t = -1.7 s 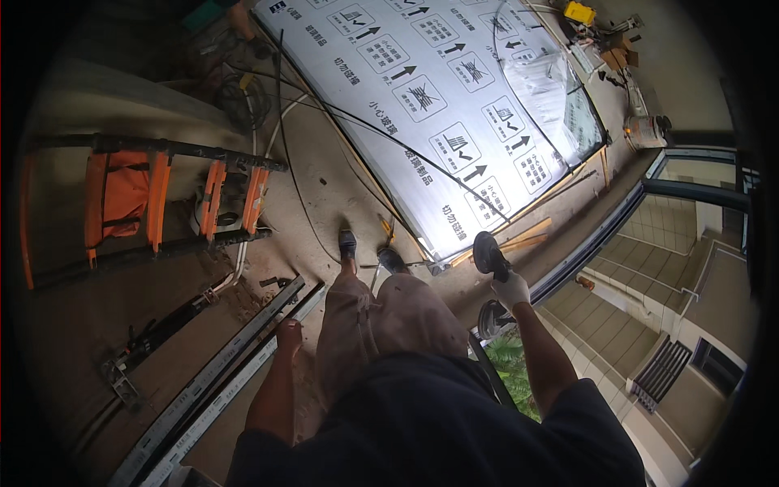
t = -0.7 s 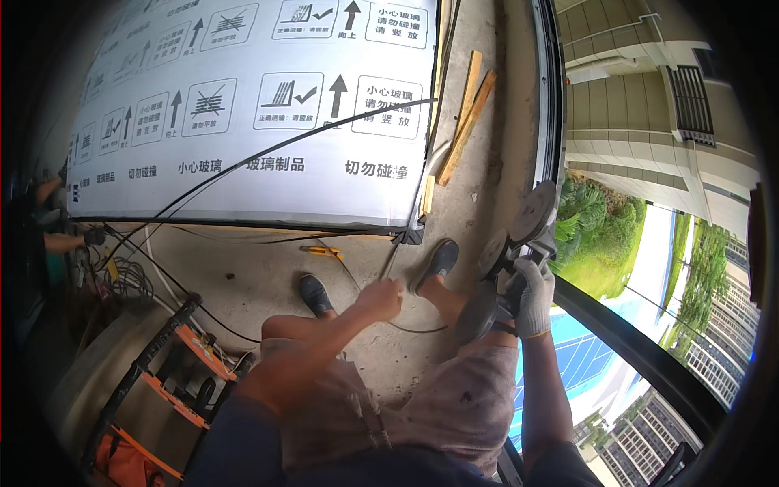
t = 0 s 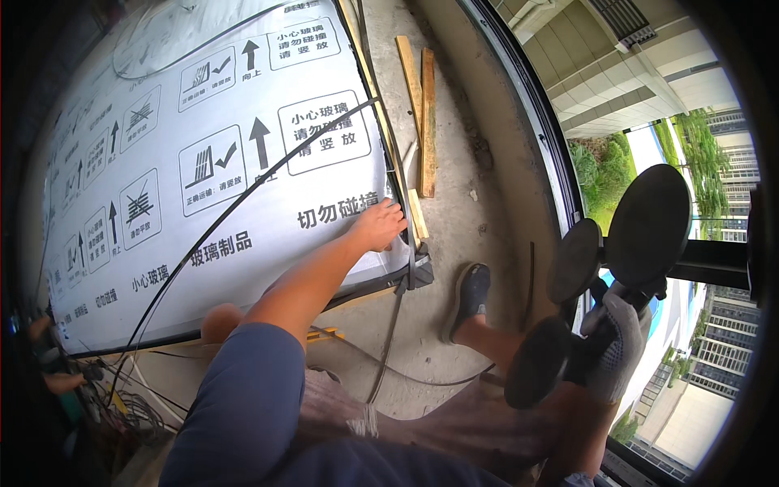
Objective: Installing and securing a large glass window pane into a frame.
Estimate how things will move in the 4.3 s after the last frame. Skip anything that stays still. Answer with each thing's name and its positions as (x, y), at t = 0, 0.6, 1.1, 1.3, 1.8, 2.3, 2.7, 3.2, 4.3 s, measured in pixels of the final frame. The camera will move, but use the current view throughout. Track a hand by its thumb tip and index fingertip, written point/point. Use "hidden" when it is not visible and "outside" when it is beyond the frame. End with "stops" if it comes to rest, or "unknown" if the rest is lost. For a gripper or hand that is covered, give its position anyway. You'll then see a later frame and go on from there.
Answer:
black triple suction cup lifter: (596, 286) (585, 303) (582, 283) (582, 282) (581, 289) (597, 271) (606, 283) (612, 298) (607, 300)
white printed protective sheet: (213, 164) (193, 169) (187, 175) (193, 167) (188, 165) (182, 159) (252, 157) stops
long black packing strap: (376, 103) (376, 103) (376, 103) (376, 103) (376, 103) (376, 103) (378, 129) (457, 170) (457, 170)
left hand: (388, 250)/(396, 225) (373, 258)/(360, 254) (329, 256)/(339, 242) (369, 280)/(377, 263) (373, 293)/(359, 285) (184, 125)/(188, 119) (409, 259)/(392, 248) (443, 325)/(451, 309) (401, 246)/(405, 246)
right hand: (620, 296)/(612, 293) (593, 308)/(584, 308) (588, 294)/(584, 284) (589, 298)/(585, 287) (575, 301)/(575, 296) (598, 279)/(595, 274) (606, 296)/(604, 290) (613, 320)/(612, 315) (600, 320)/(599, 314)

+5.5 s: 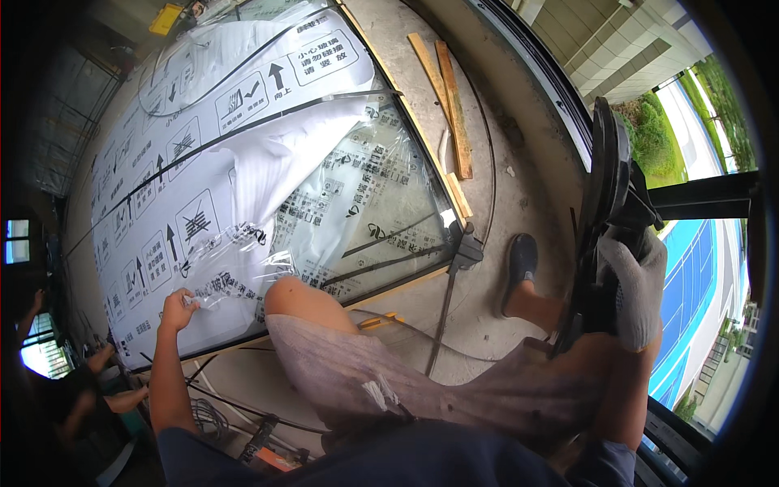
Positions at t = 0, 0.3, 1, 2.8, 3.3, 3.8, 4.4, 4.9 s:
black triple suction cup lifter: (609, 225) (531, 210) (400, 237) (385, 248) (386, 249) (391, 247) (393, 243) (392, 249)
clear printed plastic film: (262, 250) (239, 256) stops
left hand: (190, 299)/(185, 298) (144, 263)/(141, 263) (361, 290)/(353, 259) (371, 295)/(358, 256) (370, 296)/(355, 258) (370, 296)/(357, 260) (382, 284)/(359, 255) (410, 264)/(400, 260)
right hand: (605, 242)/(604, 240) (533, 221)/(537, 218) (404, 248)/(404, 247) (417, 228)/(428, 227) (416, 220)/(427, 225) (426, 214)/(436, 217) (374, 232)/(384, 224) (341, 204)/(354, 209)

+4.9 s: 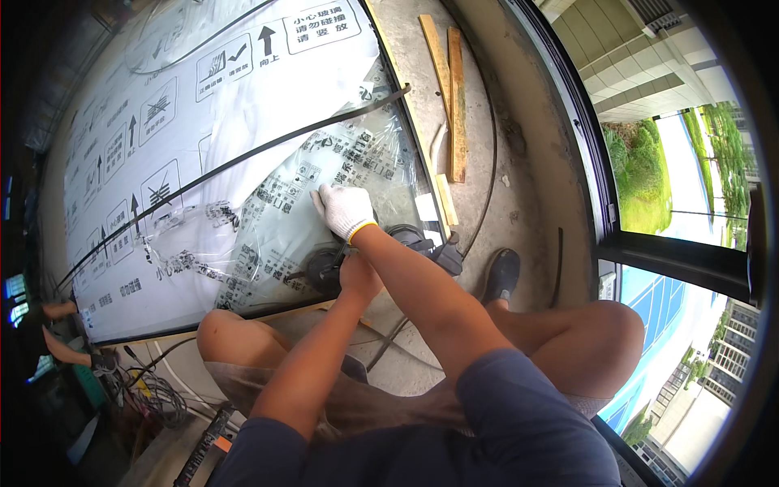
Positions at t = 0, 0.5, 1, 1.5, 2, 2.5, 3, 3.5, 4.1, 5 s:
yellow utility knife: (336, 322) (336, 322) (336, 322) (336, 322) (336, 322) (336, 322) hidden hidden (272, 220) (161, 161)
left hand: (383, 265)/(373, 258) (386, 270)/(377, 257) (336, 323)/(327, 311) (317, 303)/(312, 285) (321, 286)/(315, 271) (323, 271)/(318, 259) (356, 288)/(348, 266) (348, 289)/(338, 266) (329, 271)/(325, 250) (323, 266)/(321, 259)
right hand: (315, 194)/(329, 200) (314, 168)/(330, 177) (304, 282)/(311, 275) (293, 303)/(298, 299) (289, 290)/(291, 286) (408, 231)/(415, 227) (326, 327)/(323, 313) (350, 325)/(355, 311) (258, 247)/(262, 243) (451, 165)/(469, 164)

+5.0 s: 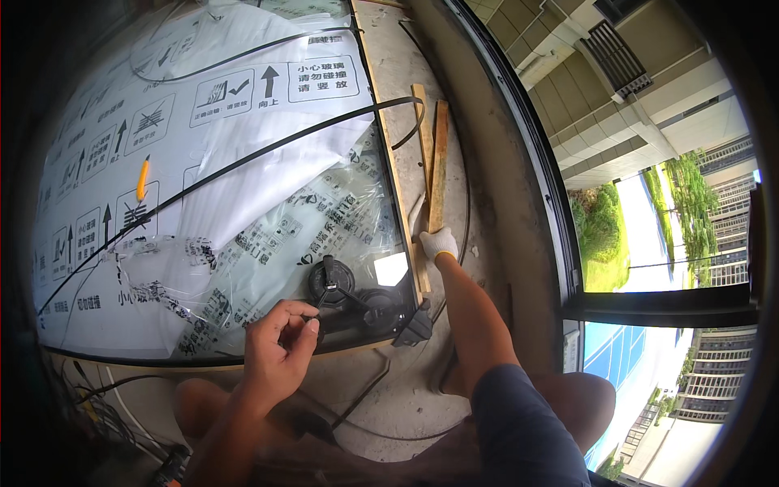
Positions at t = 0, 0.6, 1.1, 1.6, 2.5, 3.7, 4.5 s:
long wooden slat: (438, 170) (349, 208) (475, 277) (568, 216) (475, 197) (445, 329) (430, 336)
left hand: (314, 322)/(313, 316) (367, 304)/(351, 287) (429, 349)/(421, 334) (371, 321)/(340, 312) (369, 316)/(341, 326) (371, 325)/(350, 310) (370, 327)/(349, 316)
right hand: (425, 234)/(441, 234) (335, 336)/(356, 328) (454, 291)/(452, 292) (538, 220)/(536, 226) (461, 210)/(460, 208) (448, 320)/(442, 324) (423, 337)/(418, 336)

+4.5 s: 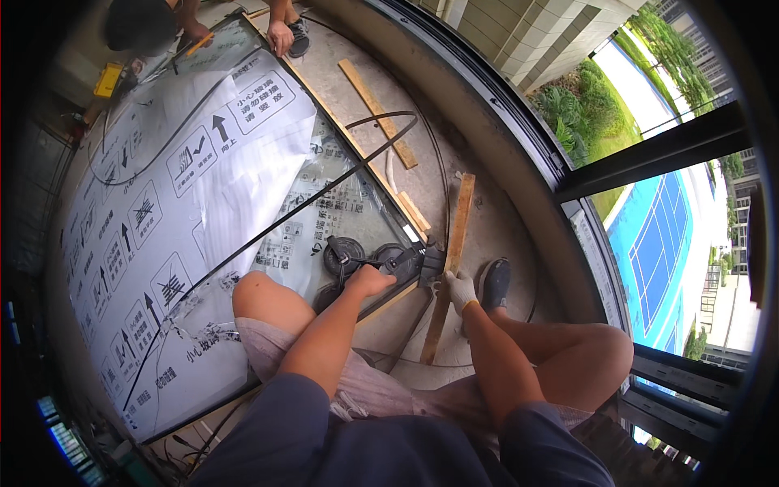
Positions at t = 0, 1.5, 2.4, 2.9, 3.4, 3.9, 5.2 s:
long wooden slat: (452, 268) (467, 272) (494, 252) (493, 122) (487, 217) (472, 223) (453, 288)
long black packing strap: (443, 170) (443, 170) (430, 112) (421, 77) (426, 166) stops
short bent black packing strap: (414, 326) (414, 326) (414, 326) (414, 326) (414, 326) (424, 303) (468, 197)
left hand: (394, 281)/(376, 280) (385, 285)/(369, 284) (377, 284)/(363, 283) (381, 283)/(367, 282) (383, 284)/(366, 279) (425, 320)/(420, 319) (376, 292)/(364, 293)
right hand: (448, 271)/(444, 272) (455, 272)/(459, 279) (475, 255)/(485, 255) (464, 77)/(478, 85) (471, 218)/(477, 221) (465, 242)/(473, 242) (435, 301)/(449, 305)

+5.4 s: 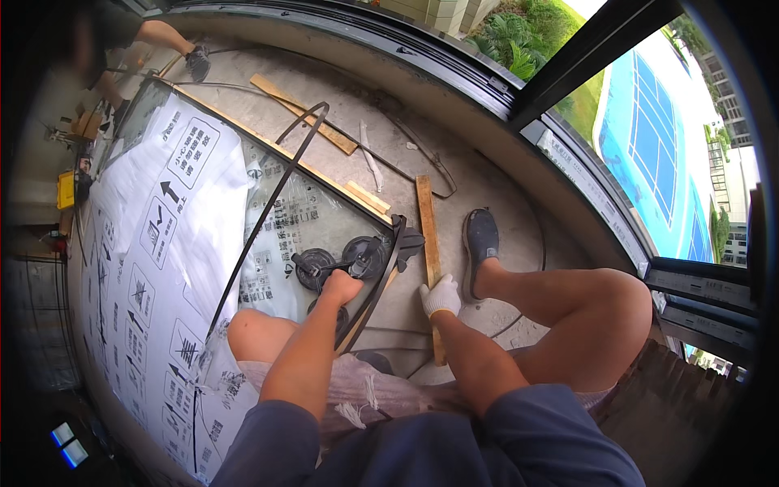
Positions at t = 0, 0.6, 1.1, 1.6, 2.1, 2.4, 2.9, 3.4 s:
long wooden slat: (433, 270) (432, 277) (412, 238) (409, 221) (396, 212) (385, 203) (393, 183) (393, 183)
right hand: (425, 288)/(444, 283) (435, 320)/(446, 312) (415, 282)/(433, 274) (398, 270)/(417, 267) (383, 286)/(395, 277) (379, 283)/(379, 282) (404, 210)/(415, 219) (379, 188)/(392, 197)

